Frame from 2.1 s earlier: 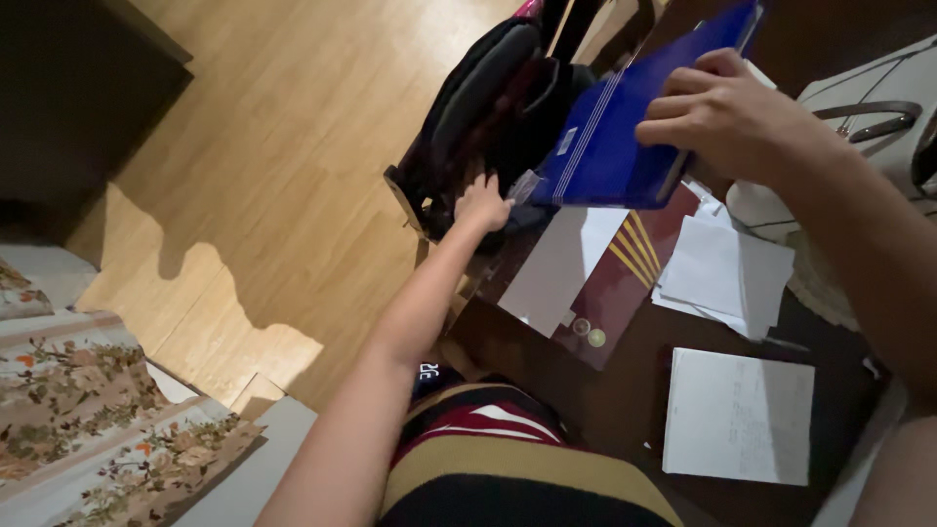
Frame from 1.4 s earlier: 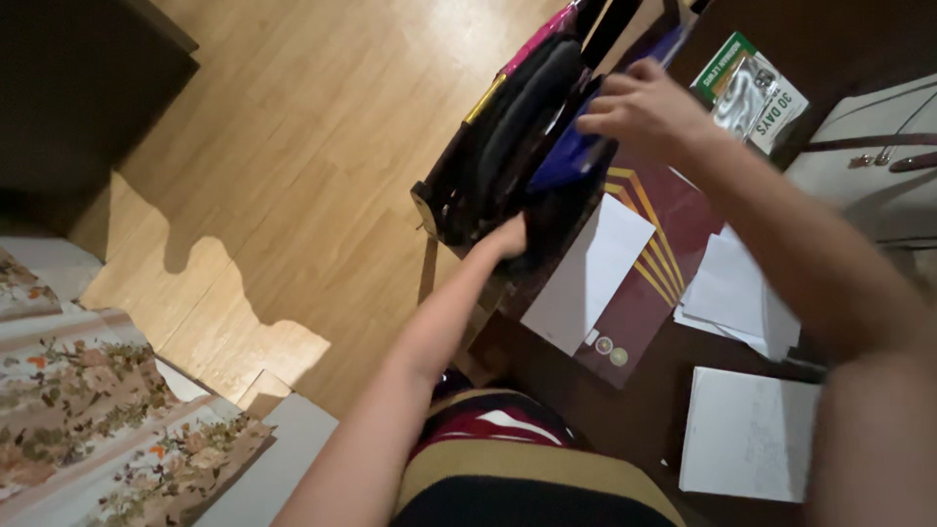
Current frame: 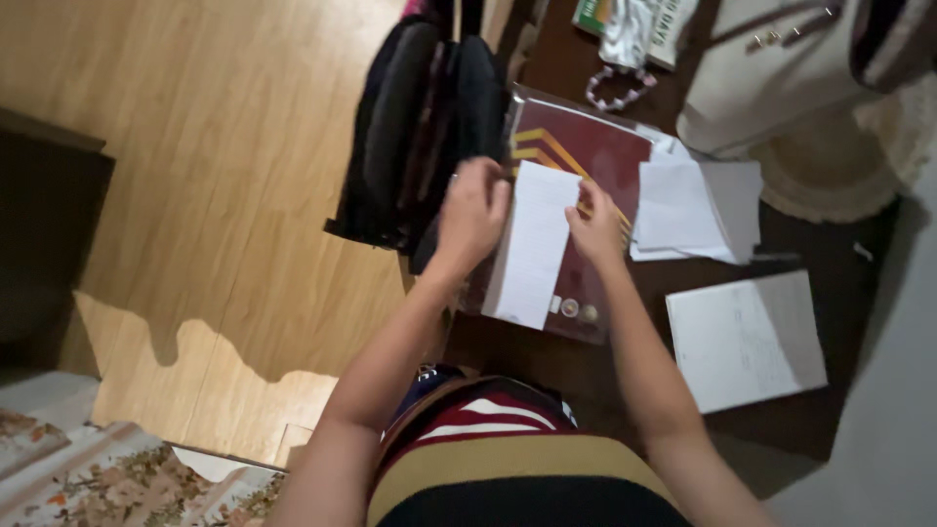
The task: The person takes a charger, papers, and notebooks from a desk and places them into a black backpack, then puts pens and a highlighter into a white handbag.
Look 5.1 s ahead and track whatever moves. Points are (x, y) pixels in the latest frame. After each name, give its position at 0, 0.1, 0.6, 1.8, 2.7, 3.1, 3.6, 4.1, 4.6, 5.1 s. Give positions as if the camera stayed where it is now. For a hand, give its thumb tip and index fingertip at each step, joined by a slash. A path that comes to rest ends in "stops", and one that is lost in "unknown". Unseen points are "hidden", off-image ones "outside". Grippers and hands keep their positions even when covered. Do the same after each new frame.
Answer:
maroon folder in plastic sleeve: (578, 190) (578, 190) (578, 190) (578, 190) (574, 224) (588, 209) (675, 140) (617, 133) (535, 126) (479, 154)
narrow white paper pad: (533, 244) (536, 245) (581, 236) (762, 328) stops
black backpack: (425, 139) (425, 139) (425, 139) (425, 139) (425, 139) (425, 139) (461, 193) (462, 185) (458, 167) (462, 169)
left hand: (496, 188)/(487, 172) (528, 207)/(515, 183) (570, 206)/(561, 200) (616, 203)/(615, 167) (552, 213)/(539, 204) (570, 185)/(577, 170) (495, 152)/(501, 137) (493, 199)/(486, 177) (509, 219)/(484, 187) (511, 225)/(487, 202)
right hand: (567, 207)/(579, 181) (578, 221)/(592, 204) (600, 233)/(602, 224) (659, 247)/(679, 231) (605, 256)/(613, 241) (614, 302)/(625, 240) (761, 165)/(745, 139) (668, 49)/(631, 21) (614, 45)/(568, 33) (473, 142)/(449, 152)

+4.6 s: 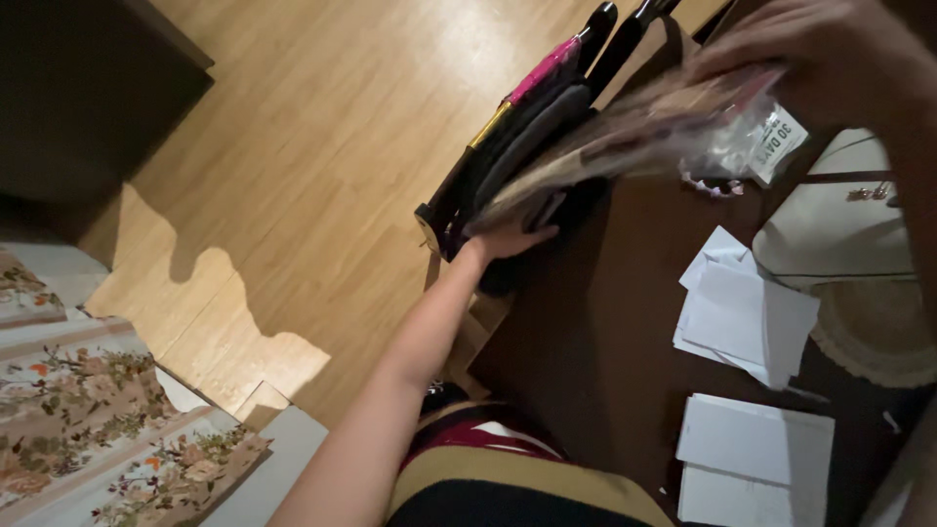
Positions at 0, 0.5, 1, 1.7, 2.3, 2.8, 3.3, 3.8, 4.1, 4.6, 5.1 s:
maroon folder in plastic sleeve: (630, 143) (554, 157) (545, 149) (532, 123) stops
folded white paper sheets: (732, 315) (732, 315) (732, 315) (732, 315) (732, 315) (740, 287) (689, 263) (653, 238) (650, 234) (627, 232) (600, 231)
folded white paper sheet: hidden hidden hidden hidden hidden outside outside (822, 301) (811, 300) (852, 314) (809, 271)
black backpack: (520, 168) (522, 171) (514, 171) (512, 153) (528, 139) stops
left hand: (552, 232)/(539, 195) (551, 238)/(535, 210) (513, 233)/(505, 231) (501, 120)/(470, 86) (542, 125)/(538, 79) (663, 263)/(674, 240) (640, 248)/(646, 208) (617, 222)/(614, 193) (646, 276)/(643, 223) (609, 221)/(598, 221) (572, 201)/(566, 210)
right hand: (734, 96)/(698, 69) (553, 145)/(528, 146) (503, 175)/(497, 171) (558, 162)/(561, 185) (586, 194)/(578, 210) (674, 292)/(726, 290) (597, 308)/(637, 276) (695, 299)/(761, 311) (693, 304)/(750, 317) (778, 325)/(794, 321) (771, 262)/(779, 256)

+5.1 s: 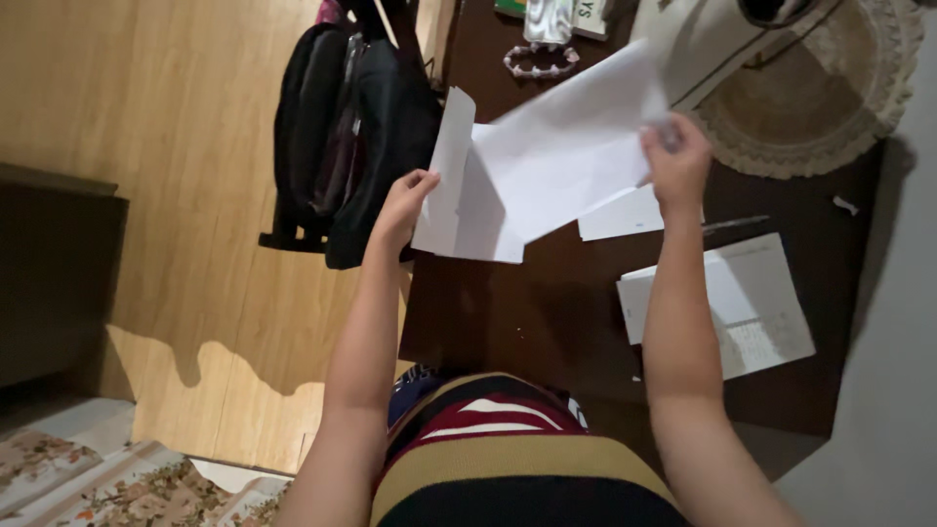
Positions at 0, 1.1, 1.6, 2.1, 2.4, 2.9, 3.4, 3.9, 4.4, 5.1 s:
folded white paper sheets: (461, 190) (498, 196) (545, 158) (534, 159) (528, 152) (454, 130) (343, 151) (361, 170) hidden hidden
small lined white pad: (618, 217) (618, 217) (618, 217) (618, 217) (618, 217) (618, 217) (618, 217) (618, 217) (618, 217) (641, 171)
black backpack: (354, 143) (354, 143) (354, 143) (354, 143) (354, 143) (354, 143) (373, 174) (356, 165) (373, 148) (361, 124)
left hand: (438, 174)/(439, 185) (482, 191)/(457, 170) (508, 171)/(505, 149) (512, 179)/(509, 164) (506, 173)/(504, 164) (394, 147)/(393, 130) (397, 202)/(366, 171) (391, 218)/(389, 181) (398, 214)/(386, 179) (557, 149)/(554, 122)
right hand: (643, 137)/(651, 127) (527, 202)/(554, 172) (542, 189)/(563, 155) (516, 187)/(534, 112) (512, 188)/(526, 117) (502, 105)/(483, 101) (367, 87)/(358, 113) (379, 133)/(375, 142) (373, 154)/(360, 133) (619, 187)/(640, 161)

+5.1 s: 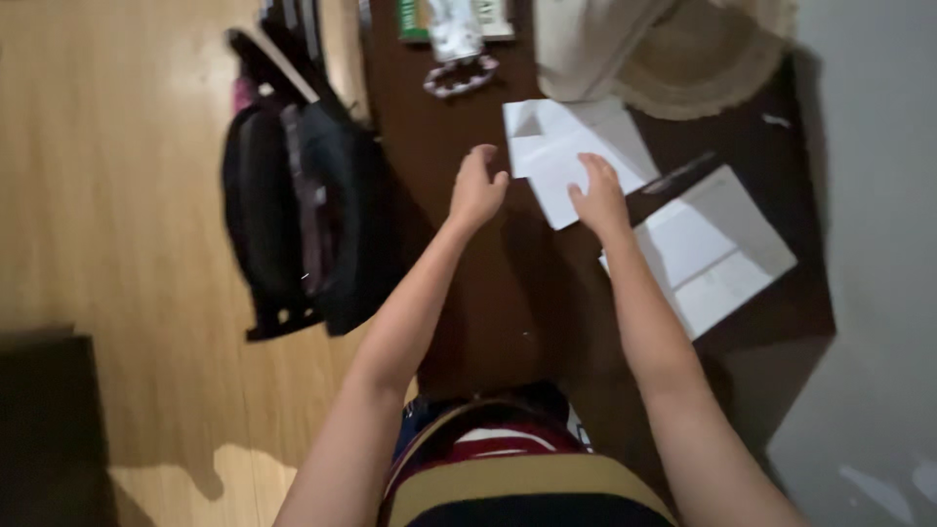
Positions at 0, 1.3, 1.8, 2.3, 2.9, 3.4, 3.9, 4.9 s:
small lined white pad: (589, 173) (608, 202) (491, 292) (491, 274) (502, 242) (508, 233) (585, 214) (692, 261)
narrow white paper with folded corner: (545, 124) (490, 222) (526, 294) hidden hidden hidden hidden hidden
left hand: (501, 171)/(489, 147) (455, 186)/(455, 189) (478, 192)/(480, 194) (477, 287)/(446, 253) (461, 231)/(438, 207) (476, 238)/(467, 224) (546, 204)/(536, 197) (664, 237)/(649, 211)
right hand: (571, 185)/(582, 155) (657, 172)/(630, 149) (493, 253)/(486, 240) (494, 245)/(488, 209) (540, 224)/(539, 200) (541, 228)/(548, 222) (632, 227)/(641, 203) (743, 275)/(753, 265)

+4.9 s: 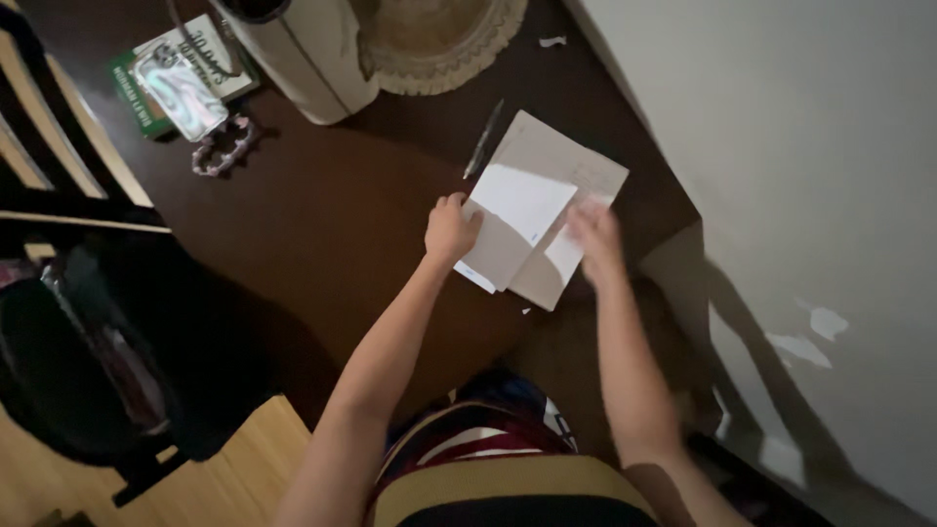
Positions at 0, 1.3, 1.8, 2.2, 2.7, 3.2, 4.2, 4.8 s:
narrow white paper pad: (480, 275) (519, 167) (252, 403) (199, 450) (186, 411) (179, 416) (211, 386) (233, 363)
small lined white pad: (512, 225) (525, 221) (258, 313) (160, 355) (181, 330) (189, 338) (227, 340) (257, 336)
black backpack: (124, 351) (124, 351) (124, 351) (177, 376) (178, 367) (179, 372) (224, 317) (166, 382)
left hand: (482, 213)/(462, 194) (497, 221)/(476, 205) (228, 327)/(220, 308) (189, 407)/(195, 389) (205, 401)/(197, 399) (200, 406)/(186, 395) (288, 344)/(295, 337) (245, 434)/(183, 402)
right hand: (572, 211)/(581, 195) (528, 226)/(555, 189) (270, 316)/(250, 274) (155, 352)/(128, 322) (165, 332)/(145, 293) (170, 340)/(153, 305) (222, 315)/(221, 317) (233, 330)/(242, 327)

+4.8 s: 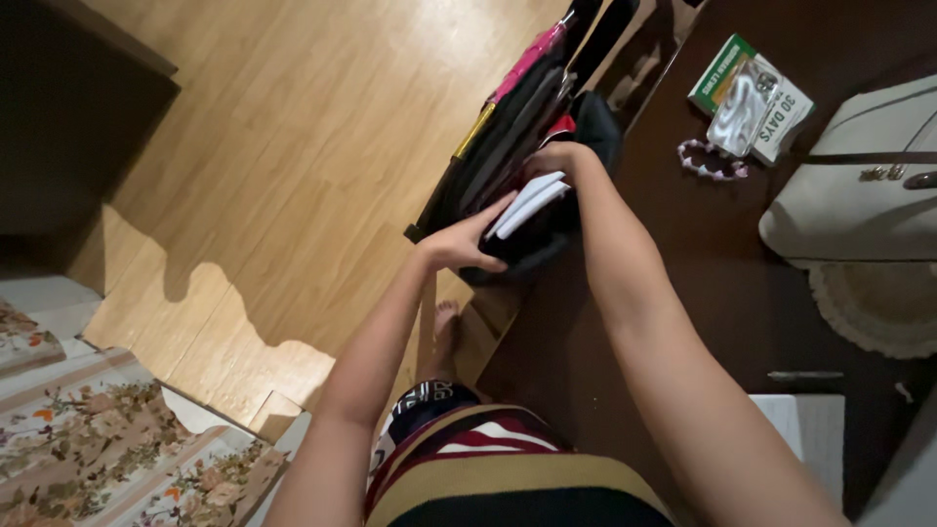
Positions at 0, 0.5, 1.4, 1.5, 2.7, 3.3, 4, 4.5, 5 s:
small lined white pad: (524, 201) (543, 170) hidden hidden hidden hidden hidden hidden hidden
large white handwritten notepad: (805, 436) (805, 436) (805, 436) (805, 436) (790, 441) (776, 442) (787, 327) (626, 136) (628, 160)
black backpack: (520, 168) (527, 160) (533, 165) (529, 165) (513, 125) (513, 125) (513, 125) (513, 125) (492, 186)
left hand: (501, 260)/(515, 194) (521, 193)/(520, 188) (515, 198)/(523, 169) (509, 192)/(513, 168) (764, 384)/(781, 357) (771, 395)/(769, 370) (722, 278)/(716, 266) (562, 189)/(574, 173) (508, 240)/(495, 226)
right hand: (526, 179)/(526, 183) (556, 134)/(547, 144) (569, 203)/(556, 200) (569, 206)/(557, 207) (780, 460)/(819, 480) (778, 475)/(789, 484) (855, 399)/(846, 359) (674, 198)/(675, 191) (750, 130)/(709, 109)

